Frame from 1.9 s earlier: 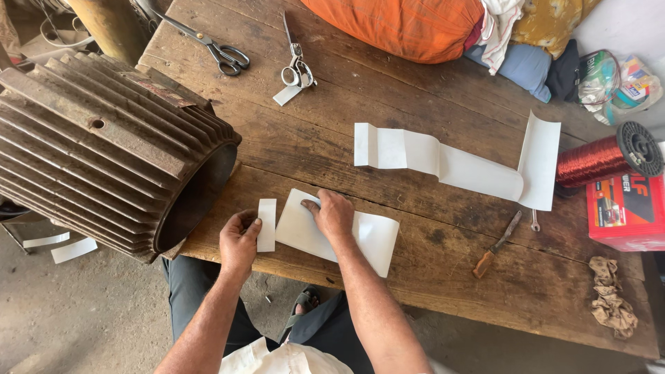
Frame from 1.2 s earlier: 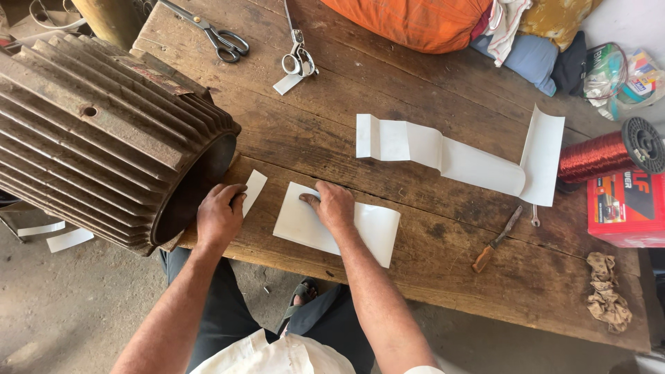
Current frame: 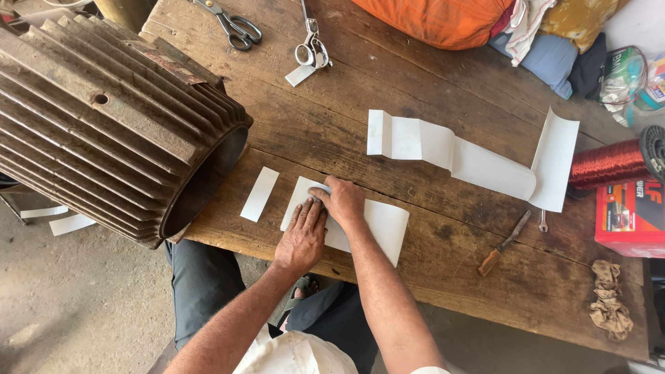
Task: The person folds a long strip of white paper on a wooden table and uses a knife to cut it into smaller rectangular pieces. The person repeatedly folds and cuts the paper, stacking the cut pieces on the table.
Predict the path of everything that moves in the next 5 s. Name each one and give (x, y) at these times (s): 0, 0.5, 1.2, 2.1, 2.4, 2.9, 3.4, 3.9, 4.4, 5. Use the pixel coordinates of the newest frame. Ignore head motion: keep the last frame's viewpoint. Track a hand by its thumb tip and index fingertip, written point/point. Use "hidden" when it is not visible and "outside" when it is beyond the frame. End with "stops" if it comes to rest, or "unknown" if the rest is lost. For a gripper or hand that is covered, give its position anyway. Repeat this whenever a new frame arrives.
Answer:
left hand: (325, 231)/(323, 209) (325, 231)/(324, 208) (326, 231)/(324, 209) (333, 237)/(324, 208) (332, 236)/(324, 209) (333, 238)/(324, 211) (334, 238)/(329, 214) (330, 240)/(331, 218) (330, 241)/(330, 219) (330, 243)/(335, 215)
right hand: (309, 191)/(326, 189) (309, 192)/(329, 193) (309, 191)/(328, 194) (308, 192)/(327, 193) (309, 192)/(327, 191) (308, 192)/(328, 192) (308, 192)/(329, 194) (308, 192)/(331, 188) (308, 192)/(330, 188) (325, 197)/(333, 191)

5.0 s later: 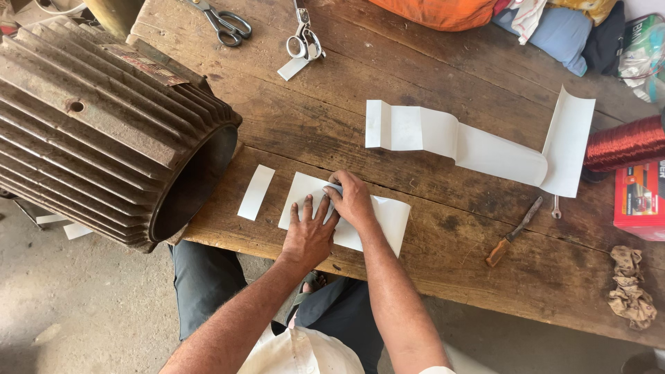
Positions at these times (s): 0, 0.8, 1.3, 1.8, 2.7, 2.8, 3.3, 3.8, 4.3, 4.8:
wide folded white paper sheet: (344, 215) (344, 224) (342, 223) (341, 220) (344, 225) (344, 224) (348, 223) (351, 229) (344, 225) (340, 227)
knife with wooden handle: (514, 232) (514, 232) (514, 232) (514, 232) (514, 232) (514, 232) (471, 247) (463, 241) (463, 252) (470, 227)
left hand: (331, 236)/(335, 207) (323, 241)/(344, 215) (326, 239)/(343, 215) (318, 233)/(351, 215) (332, 225)/(366, 218) (333, 226)/(366, 218) (338, 226)/(369, 220) (379, 247)/(393, 232) (391, 254)/(398, 227) (388, 254)/(390, 228)
right hand: (325, 189)/(333, 183) (392, 234)/(401, 225) (390, 234)/(401, 224) (393, 229)/(400, 225) (429, 263)/(437, 269) (486, 240)/(498, 244) (464, 246)/(471, 256) (451, 223)/(462, 206) (405, 247)/(410, 239) (405, 217)/(413, 217)

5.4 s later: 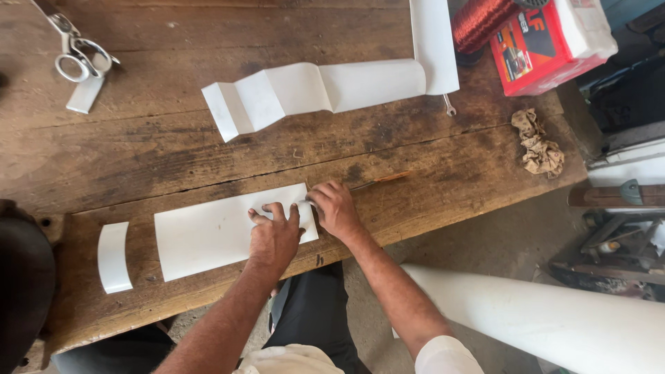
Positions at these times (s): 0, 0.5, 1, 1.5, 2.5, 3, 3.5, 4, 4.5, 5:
wide folded white paper sheet: (236, 231) (237, 229) (241, 230) (253, 209) (249, 212) (261, 216) (265, 219) (268, 218) stops
knife with wooden handle: (355, 189) (369, 210) (386, 208) (376, 187) stops
left hand: (301, 232)/(291, 203) (281, 229)/(291, 202) (296, 229)/(296, 202) (308, 260)/(302, 226) (203, 258)/(205, 244) (242, 262)/(238, 241) (244, 252)/(250, 229) (205, 253)/(208, 242) (227, 264)/(216, 222) (218, 258)/(215, 224)
right hand: (316, 204)/(310, 196) (328, 234)/(321, 233) (343, 225)/(340, 220) (285, 192)/(290, 159) (267, 193)/(296, 155) (303, 177)/(325, 157) (287, 197)/(286, 179) (246, 212)/(254, 194) (262, 206)/(260, 191) (260, 207)/(264, 195)

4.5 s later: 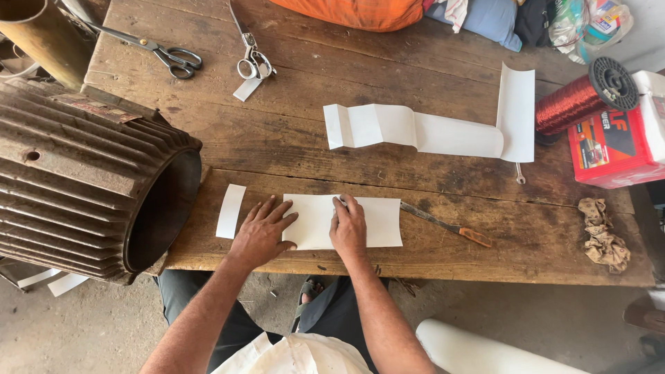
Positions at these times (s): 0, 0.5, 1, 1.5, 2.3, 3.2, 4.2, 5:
knife with wooden handle: (446, 224) (446, 224) (446, 224) (446, 224) (446, 224) (446, 224) (446, 224) (452, 244)
left hand: (295, 251)/(296, 214) (290, 243)/(295, 215) (289, 246)/(295, 216) (289, 245)/(294, 217) (290, 246)/(296, 216) (288, 244)/(307, 214) (300, 240)/(324, 212) (303, 239)/(326, 216)
right hand: (335, 213)/(337, 200) (332, 213)/(338, 204) (333, 213)/(338, 205) (333, 212)/(338, 204) (335, 213)/(340, 206) (335, 213)/(339, 206) (333, 247)/(339, 244) (415, 201)/(417, 199)

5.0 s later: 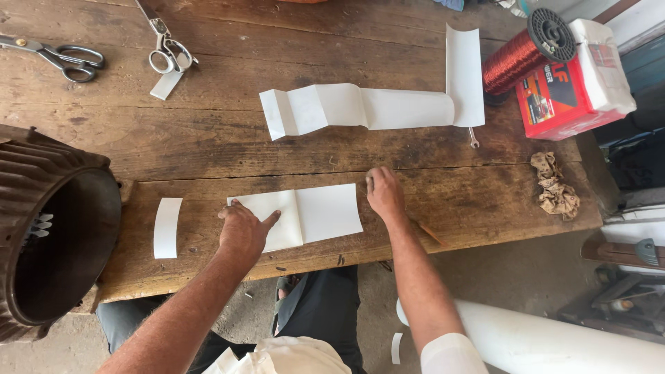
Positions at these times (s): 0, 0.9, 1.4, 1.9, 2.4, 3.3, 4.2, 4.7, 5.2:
wide folded white paper sheet: (296, 217) (300, 214) (297, 214) (297, 219) (300, 231) (293, 211) (264, 215) stops
knife with wooden handle: (407, 216) (355, 197) (351, 202) (360, 232) (402, 180) stops
left hand: (255, 236)/(277, 208) (263, 237)/(280, 205) (260, 232)/(278, 207) (263, 231)/(280, 207) (257, 279)/(269, 241) (248, 212)/(237, 189) (270, 245)/(271, 235) (249, 249)/(245, 221) (246, 251)/(245, 225)
right hand: (369, 178)/(371, 176) (301, 200)/(305, 193) (302, 213)/(298, 209) (317, 261)/(312, 259) (357, 200)/(359, 190) (333, 216)/(330, 219) (275, 220)/(283, 204) (275, 218)/(283, 201) (285, 207)/(290, 192)

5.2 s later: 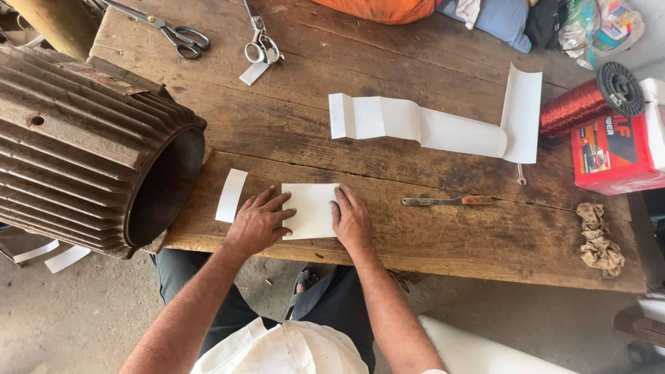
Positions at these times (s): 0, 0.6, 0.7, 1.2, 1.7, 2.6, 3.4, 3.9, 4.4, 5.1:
left hand: (289, 236)/(293, 212) (289, 237)/(293, 213) (289, 236)/(293, 213) (289, 236)/(295, 211) (289, 236)/(295, 211) (289, 235)/(295, 210) (293, 232)/(316, 203) (300, 233)/(330, 200) (301, 227)/(332, 201) (314, 227)/(333, 203)
right hand: (332, 203)/(339, 190) (332, 203)/(338, 190) (333, 203)/(338, 191) (333, 203)/(338, 190) (333, 206)/(335, 192) (334, 204)/(335, 191) (333, 203)/(334, 190) (334, 203)/(336, 198) (364, 244)/(364, 245) (410, 208)/(412, 200)

